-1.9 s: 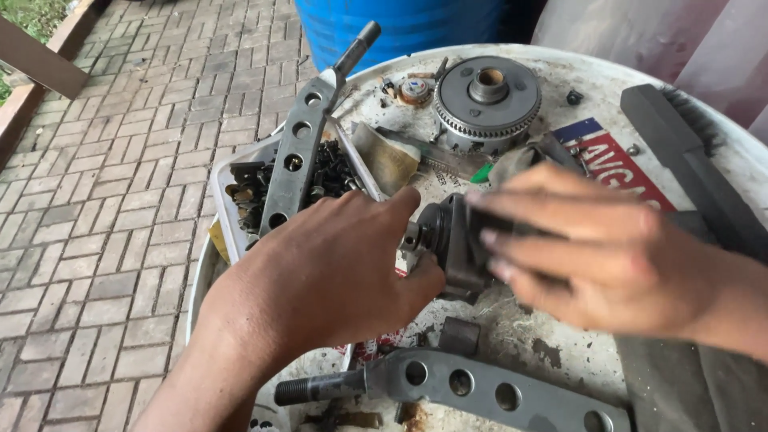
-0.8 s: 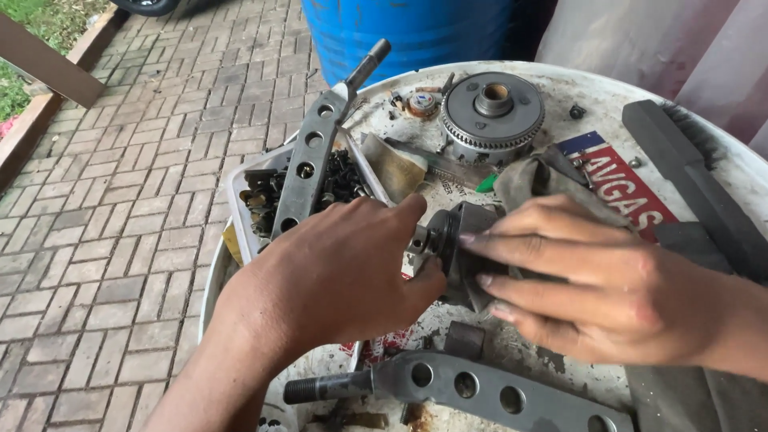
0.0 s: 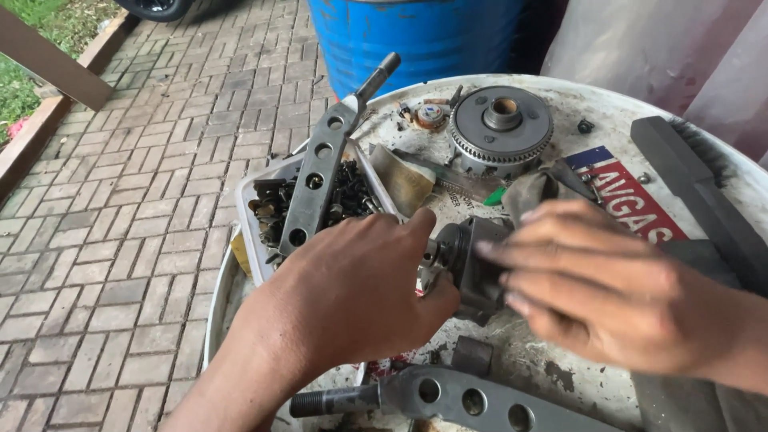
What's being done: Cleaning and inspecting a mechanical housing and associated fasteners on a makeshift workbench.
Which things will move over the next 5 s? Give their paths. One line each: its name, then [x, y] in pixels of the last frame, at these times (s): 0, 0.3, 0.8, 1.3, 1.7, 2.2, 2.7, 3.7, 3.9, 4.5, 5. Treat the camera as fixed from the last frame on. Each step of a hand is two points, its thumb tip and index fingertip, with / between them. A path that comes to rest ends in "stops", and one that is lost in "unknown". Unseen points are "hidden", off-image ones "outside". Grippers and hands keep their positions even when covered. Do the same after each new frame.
small piece of dark sandpaper: [488, 269] [499, 246] [500, 242] [485, 289] [493, 247] [493, 253] [491, 276] [476, 292] [492, 238] [463, 292] [468, 280]
left hand: [453, 285]/[414, 272] [458, 291]/[417, 268] [460, 286]/[416, 267] [454, 281]/[411, 269] [455, 283]/[412, 275] [456, 283]/[418, 270] [453, 284]/[415, 270] [459, 287]/[419, 275] [456, 284]/[415, 275] [452, 290]/[424, 244] [450, 286]/[420, 262]
right hand: [514, 305]/[502, 279] [514, 289]/[506, 261] [512, 283]/[509, 258] [506, 319]/[503, 301] [509, 293]/[504, 278] [506, 293]/[506, 283] [504, 304]/[506, 287] [502, 301]/[499, 298] [512, 268]/[503, 247] [496, 314]/[493, 307] [497, 293]/[494, 286]

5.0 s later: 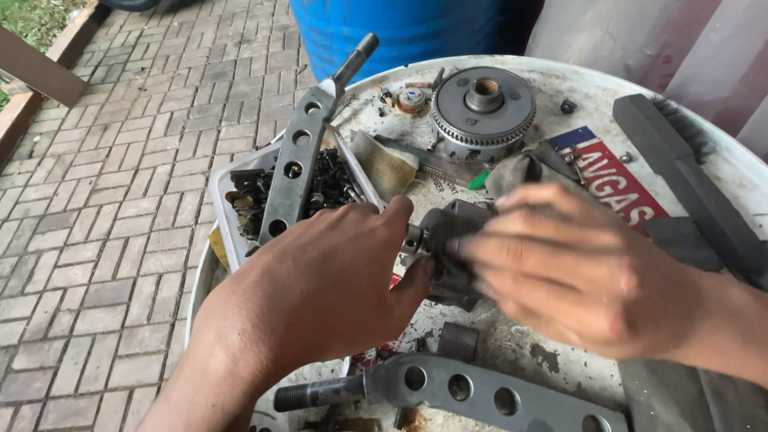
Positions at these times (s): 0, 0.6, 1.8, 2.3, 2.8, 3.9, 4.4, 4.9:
small piece of dark sandpaper: [452, 260] [463, 253] [469, 249] [474, 242] [476, 233] [456, 292] [469, 283] [475, 282]
right hand: [482, 272]/[478, 265] [489, 273]/[483, 261] [488, 259]/[483, 256] [489, 258]/[482, 255] [491, 262]/[483, 252] [483, 293]/[477, 285] [488, 282]/[481, 274] [493, 288]/[489, 279]

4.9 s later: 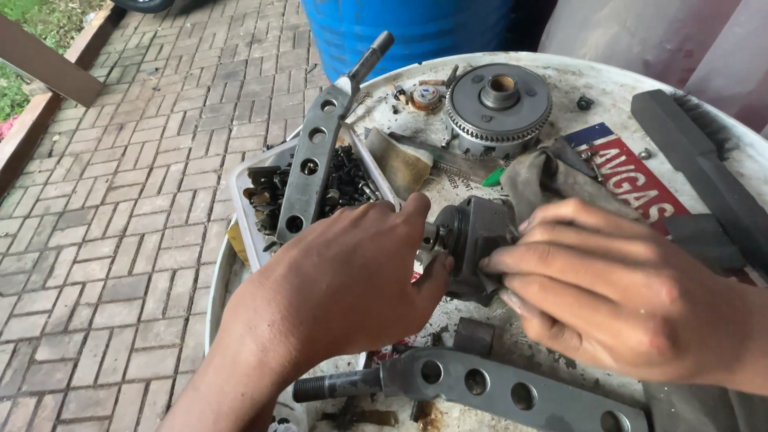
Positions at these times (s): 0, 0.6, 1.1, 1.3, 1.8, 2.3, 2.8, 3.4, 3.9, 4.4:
small piece of dark sandpaper: [490, 278] [512, 227] [532, 217] [525, 222] [506, 221] [517, 230] [514, 224] stops
left hand: [451, 265]/[413, 254] [453, 261]/[423, 209] [450, 289]/[435, 201] [442, 289]/[435, 231] [440, 288]/[416, 244] [437, 289]/[414, 247] [438, 289]/[413, 249] [442, 287]/[429, 242] [444, 286]/[438, 242] [449, 287]/[439, 238]
right hand: [508, 285]/[504, 276] [525, 251]/[521, 242] [552, 227]/[548, 208] [553, 244]/[547, 221] [537, 269]/[517, 238] [528, 263]/[526, 203] [522, 244]/[508, 214] [511, 245]/[507, 232] [507, 246]/[506, 240] [502, 247]/[499, 239]

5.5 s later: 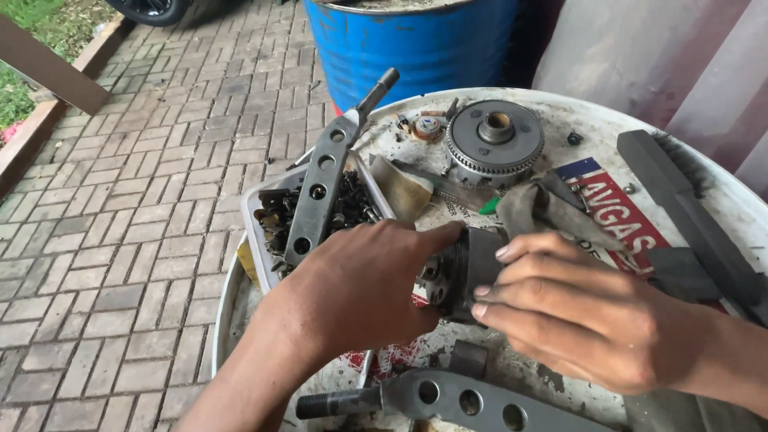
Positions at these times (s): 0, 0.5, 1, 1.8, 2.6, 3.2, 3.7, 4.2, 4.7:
dark metal pump housing: [468, 274] [467, 268] [471, 271] [475, 275] [481, 284] [477, 280] stops
small piece of dark sandpaper: hidden hidden hidden [528, 254] [518, 279] [514, 272] [509, 290] [502, 301] [510, 275]
left hand: [429, 310]/[459, 226] [424, 320]/[456, 240] [430, 326]/[462, 229] [427, 319]/[476, 218] [426, 325]/[481, 213] [418, 302]/[489, 208] [416, 302]/[471, 220] [421, 281]/[460, 230] [419, 298]/[463, 220]
right hand: [496, 316]/[484, 299] [491, 290]/[486, 286] [495, 304]/[487, 291] [530, 236]/[528, 231] [521, 286]/[515, 271] [515, 287]/[511, 276] [509, 298]/[505, 290] [509, 312]/[503, 299] [515, 290]/[509, 286]

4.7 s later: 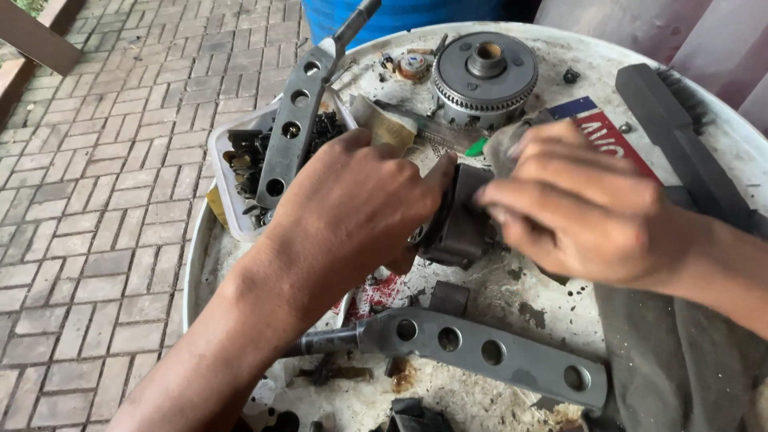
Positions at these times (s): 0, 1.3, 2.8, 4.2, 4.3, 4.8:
dark metal pump housing: [456, 217] [459, 220] [459, 221] [461, 219] [460, 219] [478, 217]
small piece of dark sandpaper: [488, 209] [493, 182] [491, 196] [483, 225] [482, 219] [517, 168]
left hand: [396, 242]/[443, 157] [397, 252]/[415, 184] [401, 209]/[419, 187] [411, 209]/[410, 200] [411, 220]/[411, 200] [422, 169]/[436, 183]
right hand: [494, 225]/[488, 220] [489, 194]/[486, 189] [494, 211]/[490, 203] [491, 229]/[486, 213] [494, 214]/[487, 201] [521, 149]/[514, 137]

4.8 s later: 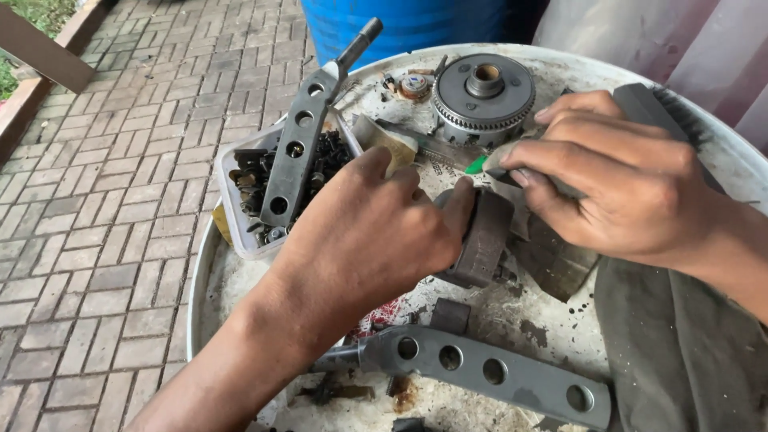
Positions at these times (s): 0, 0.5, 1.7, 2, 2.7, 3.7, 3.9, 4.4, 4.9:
dark metal pump housing: [475, 236] [471, 243] [464, 233] [467, 234] [468, 235] [469, 227] [470, 225] [452, 228] [450, 228]
small piece of dark sandpaper: [510, 188] [495, 204] [492, 199] [500, 189] [478, 257] [506, 183] [496, 223] hidden hidden
left hand: [418, 190]/[433, 203] [422, 192]/[478, 163] [393, 244]/[467, 164] [404, 243]/[469, 166] [412, 246]/[458, 179] [424, 272]/[436, 184] [431, 283]/[427, 202] [418, 258]/[412, 273] [444, 287]/[391, 257]
right hand: [513, 170]/[506, 158] [500, 208]/[498, 192] [494, 207]/[491, 199] [501, 200]/[498, 199] [493, 234]/[490, 235] [511, 177]/[503, 163] [497, 222]/[495, 211] [503, 289]/[483, 266] [501, 275]/[495, 258]

